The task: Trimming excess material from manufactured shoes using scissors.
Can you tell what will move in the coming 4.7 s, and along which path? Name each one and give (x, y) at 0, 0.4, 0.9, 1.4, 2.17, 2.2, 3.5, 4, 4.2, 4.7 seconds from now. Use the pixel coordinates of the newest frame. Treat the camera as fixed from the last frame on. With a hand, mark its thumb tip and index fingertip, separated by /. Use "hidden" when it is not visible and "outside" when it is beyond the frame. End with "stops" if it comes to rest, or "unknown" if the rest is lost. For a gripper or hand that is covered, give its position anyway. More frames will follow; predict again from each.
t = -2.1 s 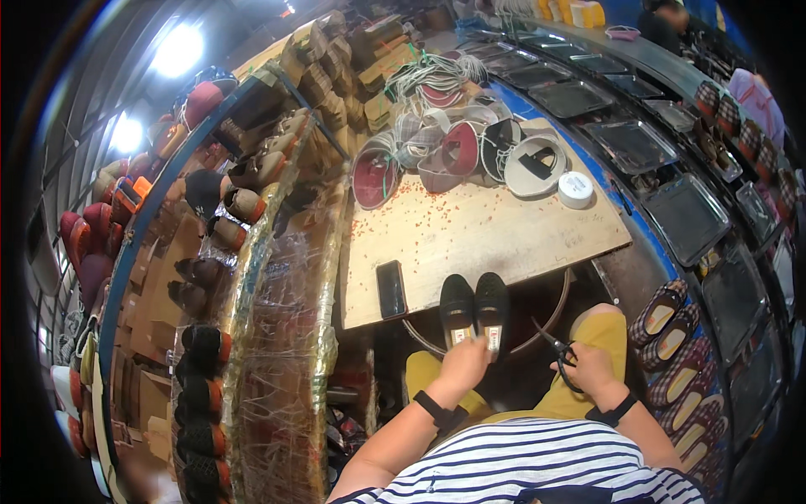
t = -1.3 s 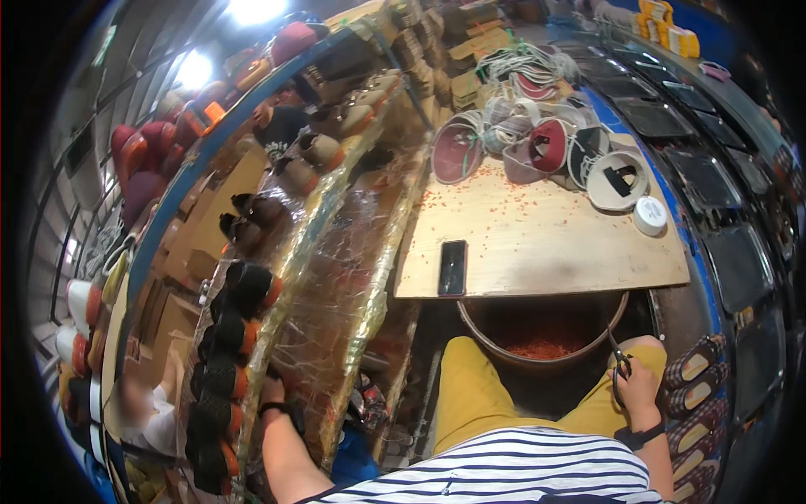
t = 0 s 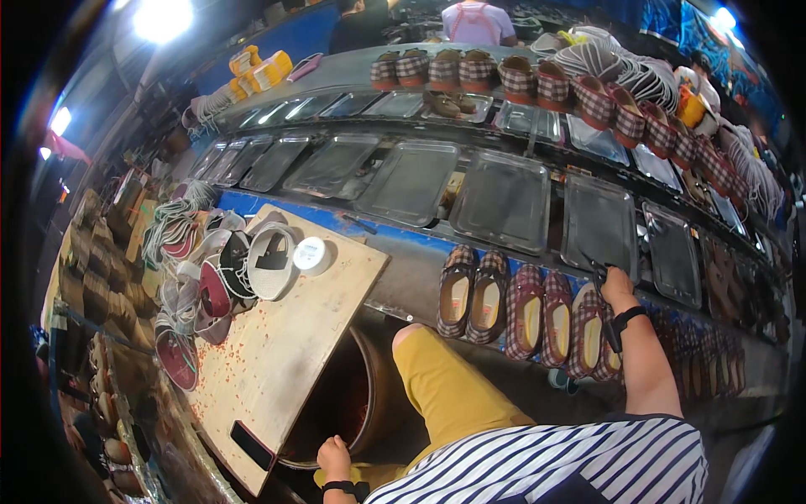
black-handled scissors: (597, 270) (588, 272) (581, 270) (573, 270) (563, 269) (563, 270) (482, 280) hidden hidden hidden
pair of dark plaid shoes: (472, 294) (472, 294) (472, 294) (472, 294) (472, 294) (472, 294) (474, 295) (499, 298) stops
right hand: (608, 280)/(607, 270) (598, 284)/(599, 277) (593, 282)/(594, 276) (577, 283)/(588, 276) (567, 281)/(579, 272) (567, 281)/(579, 272) (476, 286)/(481, 282) (495, 288)/(496, 284) (488, 289)/(491, 284) (477, 302)/(480, 296)

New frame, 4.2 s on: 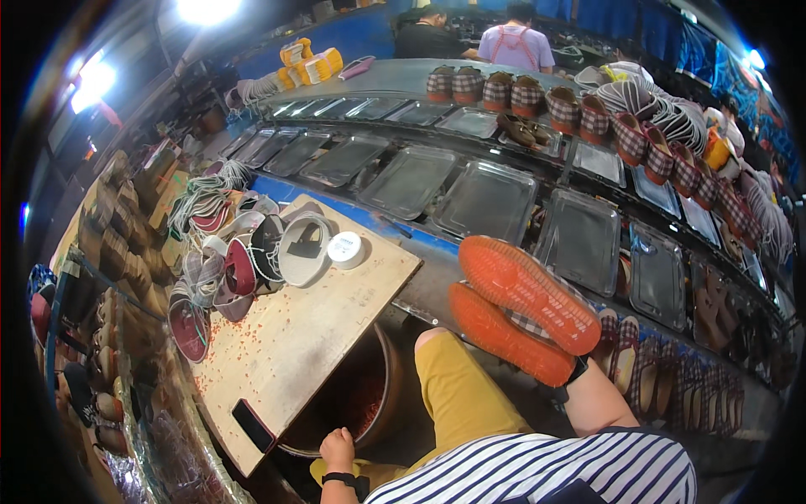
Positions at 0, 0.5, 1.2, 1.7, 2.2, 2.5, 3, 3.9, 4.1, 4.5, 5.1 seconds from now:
black-handled scissors: hidden hidden (474, 295) (479, 291) (480, 294) (479, 294) (480, 294) (540, 295) (618, 286) (685, 316) hidden
pair of dark plaid shoes: (523, 311) (521, 310) (486, 308) (495, 307) stops
left hand: (344, 429)/(343, 437) (344, 429)/(343, 438) (344, 430)/(343, 438) (345, 429)/(343, 437) (345, 428)/(344, 436) (345, 428)/(344, 437) (345, 428)/(343, 437) (343, 429)/(342, 439) (339, 430)/(337, 440) (334, 429)/(332, 439) (331, 434)/(328, 443)
right hand: (515, 301)/(517, 296) (504, 312)/(507, 306) (485, 305)/(491, 303) (491, 302)/(495, 297) (489, 308)/(495, 302) (488, 307)/(494, 301) (488, 307)/(494, 302) (546, 300)/(546, 293) (624, 296)/(623, 284) (687, 321)/(691, 313) (699, 313)/(697, 315)

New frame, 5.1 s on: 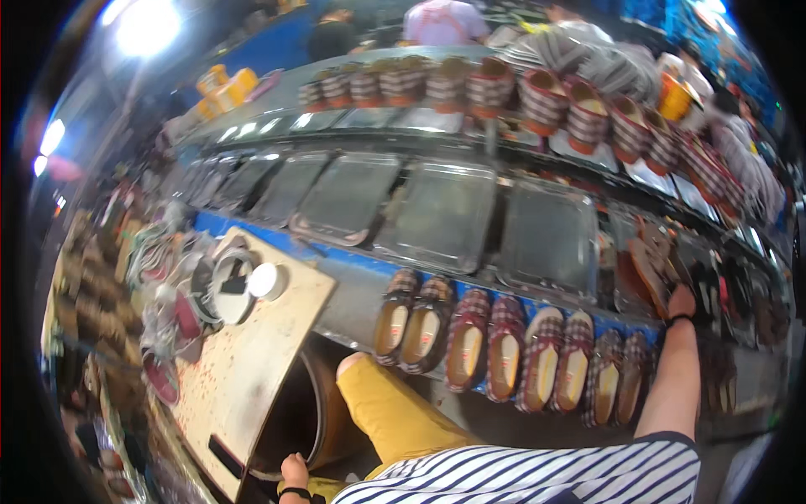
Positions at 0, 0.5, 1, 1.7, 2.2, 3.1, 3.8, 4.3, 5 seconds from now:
black-handled scissors: hidden hidden hidden (572, 215) (469, 301) (393, 349) (312, 474) (307, 433) (297, 444)
pair of tan shoes with bows: (651, 265) (651, 265) (651, 265) (528, 243) (446, 297) (401, 323) (281, 439) (291, 437) (292, 476)
left hand: (299, 452)/(299, 461) (309, 449)/(311, 457) (306, 450)/(309, 457) (311, 450)/(314, 457) (313, 450)/(315, 457) (315, 452)/(317, 456) (294, 466)/(298, 467) (287, 448)/(290, 454) (290, 485)/(294, 479)
right hand: (679, 289)/(677, 290) (678, 264)/(681, 267) (681, 285)/(681, 285) (572, 211)/(578, 208) (468, 305)/(469, 295) (406, 356)/(405, 343) (324, 468)/(315, 461) (319, 447)/(312, 429) (302, 461)/(318, 443)

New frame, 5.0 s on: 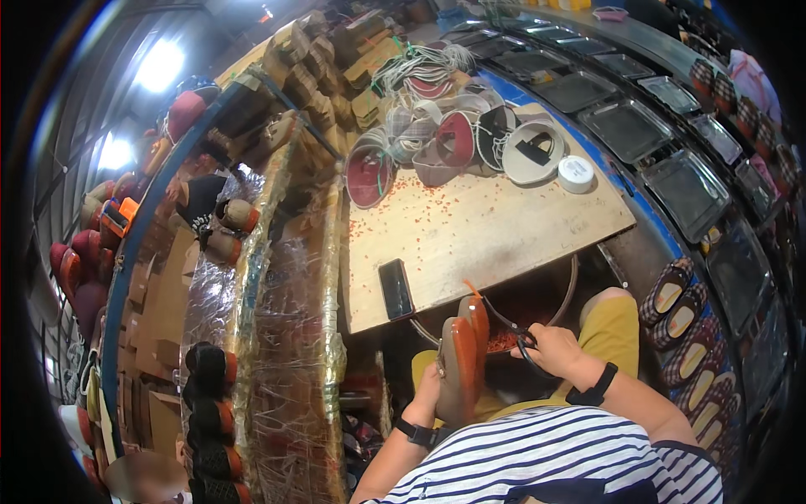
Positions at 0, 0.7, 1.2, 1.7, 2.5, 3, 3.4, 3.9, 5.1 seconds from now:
black-handled scissors: (518, 333) (518, 370) (528, 371) (576, 334) (596, 320) (590, 323) (692, 302) (755, 404) (494, 365)
pair of tan shoes with bows: (462, 355) (439, 341) (450, 338) (486, 313) (299, 216) stops
pair of black shoes with orange soles: hidden hidden hidden hidden hidden hidden hidden (773, 391) (497, 316)
left hand: (451, 363)/(461, 359) (431, 338)/(446, 333) (442, 338)/(454, 334) (524, 372)/(507, 362) (346, 248)/(342, 242) (480, 370)/(484, 351) (472, 365)/(476, 349) (467, 366)/(469, 353) (473, 347)/(472, 346)
right hand: (513, 353)/(536, 344) (522, 391)/(542, 370) (529, 391)/(550, 374) (570, 354)/(590, 344) (594, 337)/(612, 328) (586, 337)/(602, 333) (690, 323)/(696, 312) (748, 414)/(757, 410) (515, 365)/(515, 358)

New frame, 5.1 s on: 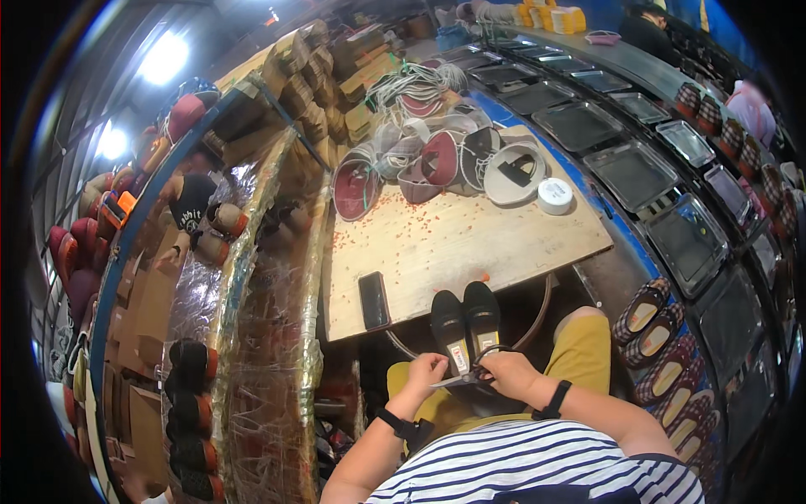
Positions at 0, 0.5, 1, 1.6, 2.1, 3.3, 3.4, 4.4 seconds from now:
black-handled scissors: (466, 377) (527, 343) (481, 348) (498, 351) (493, 385) (517, 368) (518, 368) (528, 363)
pair of black shoes with orange soles: (466, 328) (465, 330) (439, 367) (435, 364) (409, 353) outside (252, 501) outside
left hand: (447, 359)/(447, 359) (456, 343)/(454, 349) (432, 371)/(440, 370) (429, 369)/(440, 366) (407, 354)/(419, 347) (246, 490)/(248, 493) (243, 487)/(246, 490) outside
right hand: (487, 377)/(486, 371) (520, 361)/(535, 343) (479, 373)/(500, 357) (495, 371)/(519, 364) (494, 402)/(516, 386) (517, 384)/(539, 371) (515, 384)/(537, 370) (526, 381)/(544, 366)

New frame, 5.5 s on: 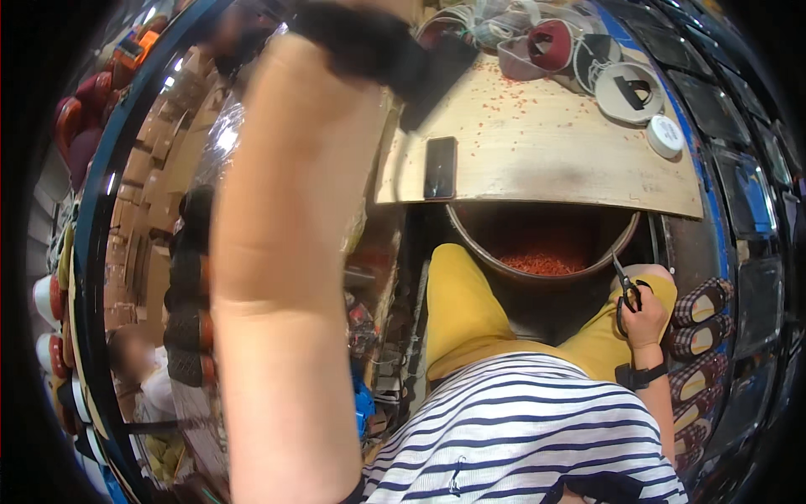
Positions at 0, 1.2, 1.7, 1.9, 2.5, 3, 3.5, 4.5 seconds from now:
black-handled scissors: (626, 287) (741, 377) (711, 481) (720, 471) (666, 312) (550, 301) (602, 279) (586, 271)
pair of black shoes with orange soles: hidden hidden (732, 474) hidden (709, 261) (564, 234) (544, 243) (526, 278)
right hand: (618, 298)/(635, 291) (728, 384)/(738, 376) (705, 482)/(711, 485) (716, 471)/(719, 477) (677, 314)/(690, 318) (564, 308)/(565, 298) (589, 296)/(608, 286) (575, 286)/(596, 290)

